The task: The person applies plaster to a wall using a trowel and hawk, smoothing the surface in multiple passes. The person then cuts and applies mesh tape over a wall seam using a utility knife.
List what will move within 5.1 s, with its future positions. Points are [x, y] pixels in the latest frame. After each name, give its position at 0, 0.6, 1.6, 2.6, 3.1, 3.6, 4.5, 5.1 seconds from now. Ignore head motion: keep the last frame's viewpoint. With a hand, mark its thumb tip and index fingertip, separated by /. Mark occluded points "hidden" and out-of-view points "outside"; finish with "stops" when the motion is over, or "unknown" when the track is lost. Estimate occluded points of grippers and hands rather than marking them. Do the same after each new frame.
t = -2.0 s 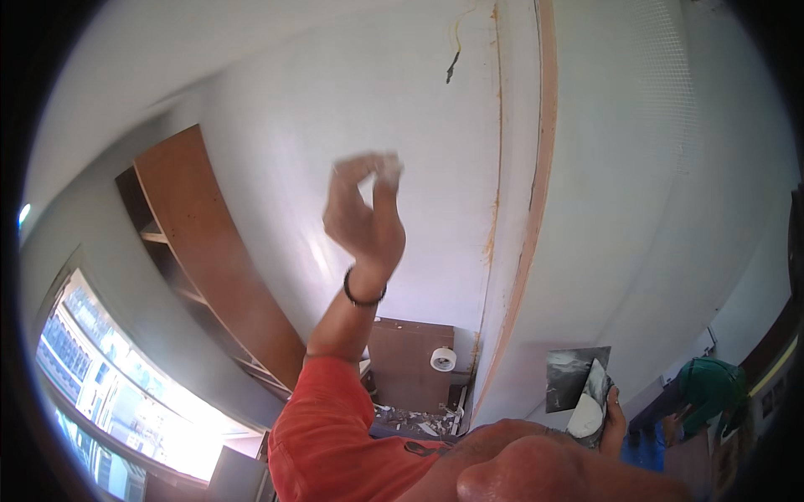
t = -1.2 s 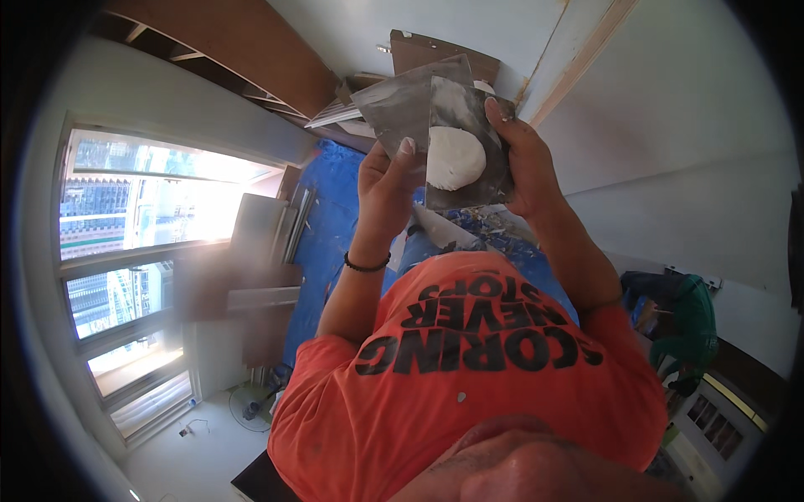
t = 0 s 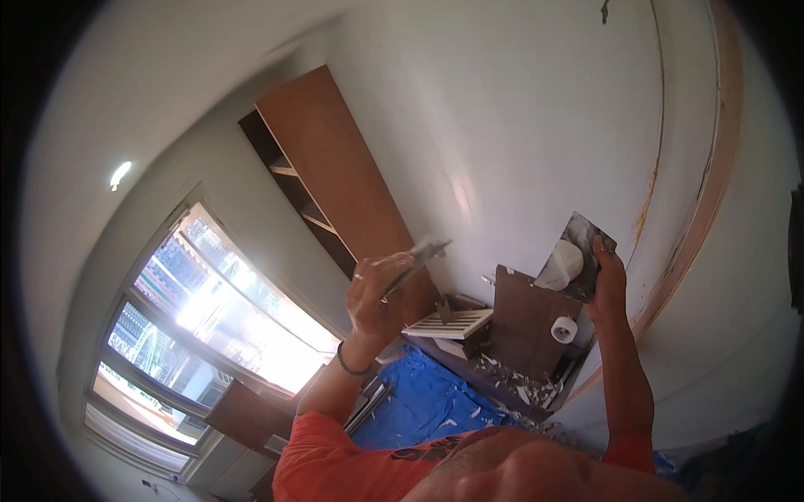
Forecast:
metal plate with a lump of white plaster: [575, 259] [575, 263] [581, 274] [582, 269] [547, 299] [593, 339] [628, 427] [644, 432]
flat rectangular metal plaster scraper: [415, 266] outside [224, 3] [225, 45] [521, 321] [495, 303] [595, 439] [560, 415]
left hand: [402, 273]/[410, 259] outside [223, 31]/outside [238, 61]/[257, 19] [507, 341]/[520, 323] [482, 307]/[496, 290] [579, 444]/[591, 426] [558, 412]/[560, 379]
right hand: [599, 236]/[584, 232] [602, 238]/[580, 234] [605, 246]/[587, 244] [609, 243]/[588, 236] [560, 296]/[541, 294] [626, 330]/[612, 316] [664, 412]/[639, 403] [673, 422]/[667, 407]

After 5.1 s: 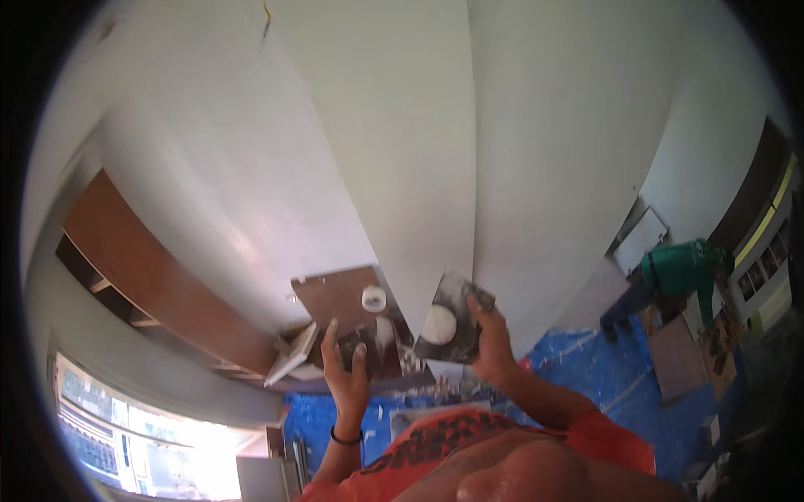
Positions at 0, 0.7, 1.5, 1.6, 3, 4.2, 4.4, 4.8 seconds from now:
metal plate with a lump of white plaster: [452, 320] [343, 292] [339, 302] [343, 299] [361, 297] [344, 303] stops
flat rectangular metal plaster scraper: [367, 351] [348, 350] [339, 354] [344, 353] [362, 347] [353, 353] stops
left hand: [363, 351]/[343, 325] [335, 328]/[339, 326] [331, 333]/[332, 336] [334, 332]/[335, 335] [352, 327]/[355, 327] [338, 332]/[341, 338] stops
right hand: [470, 296]/[459, 290] [356, 261]/[383, 230] unknown

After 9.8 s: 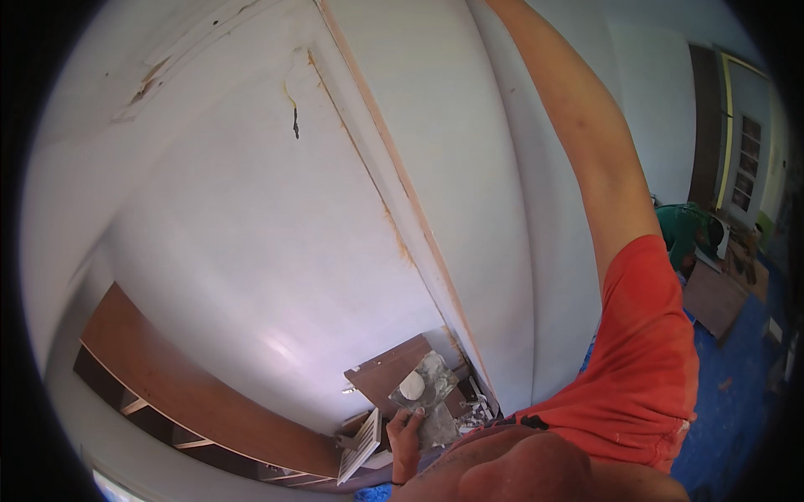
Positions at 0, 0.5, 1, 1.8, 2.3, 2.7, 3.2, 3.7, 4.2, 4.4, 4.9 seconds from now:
metal plate with a lump of white plaster: [422, 384] [418, 385] [415, 384] [419, 381] [451, 359] [509, 343] [562, 333] [570, 318] [580, 292] [587, 292] [598, 299]
flat rectangular metal plaster scraper: [437, 427] [434, 426] [430, 426] [432, 425] [456, 409] [514, 395] [507, 395] [566, 366] [172, 171] hidden hidden
left hand: [422, 411]/[423, 420] [418, 412]/[420, 421] [415, 412]/[416, 420] [414, 412]/[416, 417] [444, 390]/[443, 394] [503, 378]/[498, 377] [515, 401]/[505, 381] [557, 388]/[575, 360] [185, 137]/[162, 127] [171, 101]/[150, 101] [182, 58]/[138, 72]
right hand: outside outside outside outside [501, 339]/[501, 330] [542, 326]/[531, 329] [578, 306]/[561, 311] [582, 293]/[566, 294] [596, 268]/[580, 266] [606, 268]/[591, 266] [619, 279]/[608, 277]

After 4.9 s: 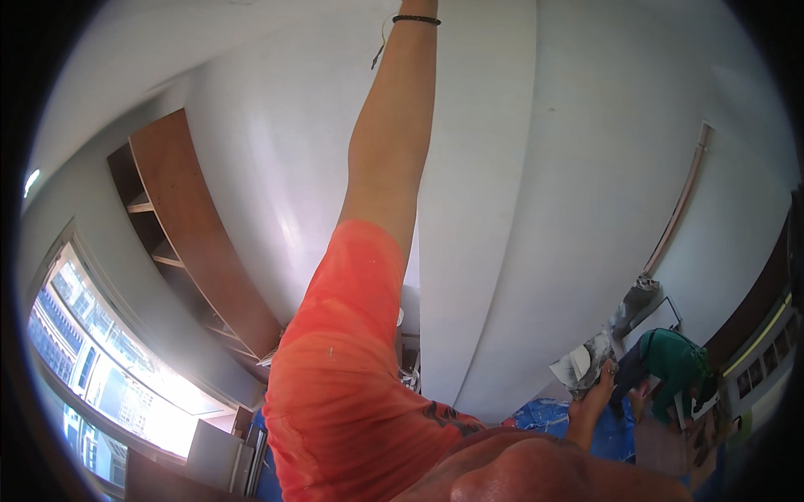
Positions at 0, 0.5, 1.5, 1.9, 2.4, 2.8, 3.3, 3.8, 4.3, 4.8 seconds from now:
metal plate with a lump of white plaster: [584, 364] [587, 365] [583, 367] [583, 372] [583, 375] [584, 376] [573, 355] [549, 338] [506, 363] [535, 361]
flat rectangular metal plaster scraper: hidden hidden hidden hidden hidden hidden [576, 373] [439, 345] [481, 347] [485, 361]
left hand: outside outside outside outside outside outside [552, 390]/[588, 378] [430, 339]/[429, 329] [476, 337]/[474, 328] [480, 379]/[502, 364]
right hand: [611, 360]/[603, 352] [612, 361]/[604, 352] [612, 366]/[606, 357] [613, 372]/[606, 362] [614, 375]/[607, 365] [615, 375]/[606, 365] [583, 365]/[566, 354] [578, 330]/[560, 319] [529, 355]/[516, 361] [556, 343]/[537, 342]

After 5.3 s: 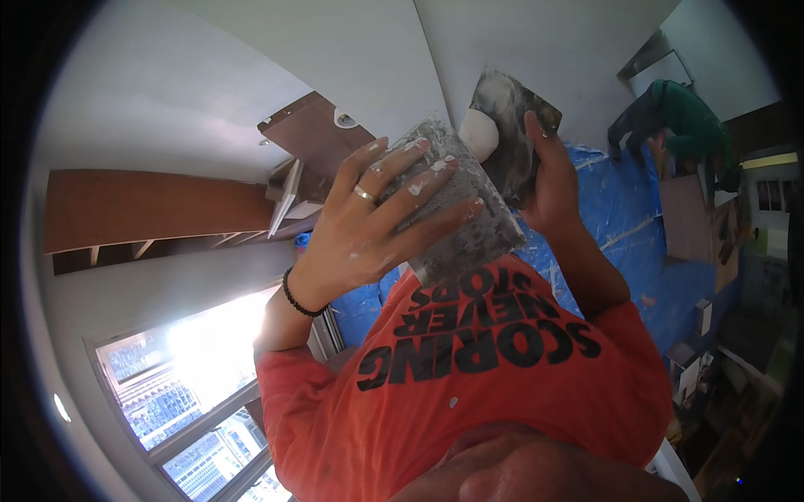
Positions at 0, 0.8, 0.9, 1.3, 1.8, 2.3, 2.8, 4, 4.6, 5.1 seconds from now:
metal plate with a lump of white plaster: [509, 134] [574, 130] [577, 126] [588, 147] [589, 158] [602, 175] [605, 175] [572, 165] [593, 123] [563, 78]
flat rectangular metal plaster scraper: [446, 201] hidden hidden hidden hidden hidden hidden [564, 54] [397, 66] [377, 79]
right hand: [534, 115]/[507, 105] [607, 120]/[585, 100] [611, 124]/[590, 104] [624, 148]/[605, 125] [623, 162]/[609, 140] [639, 190]/[623, 163] [638, 182]/[623, 157] [609, 167]/[587, 135] [637, 140]/[627, 103] [614, 83]/[615, 58]

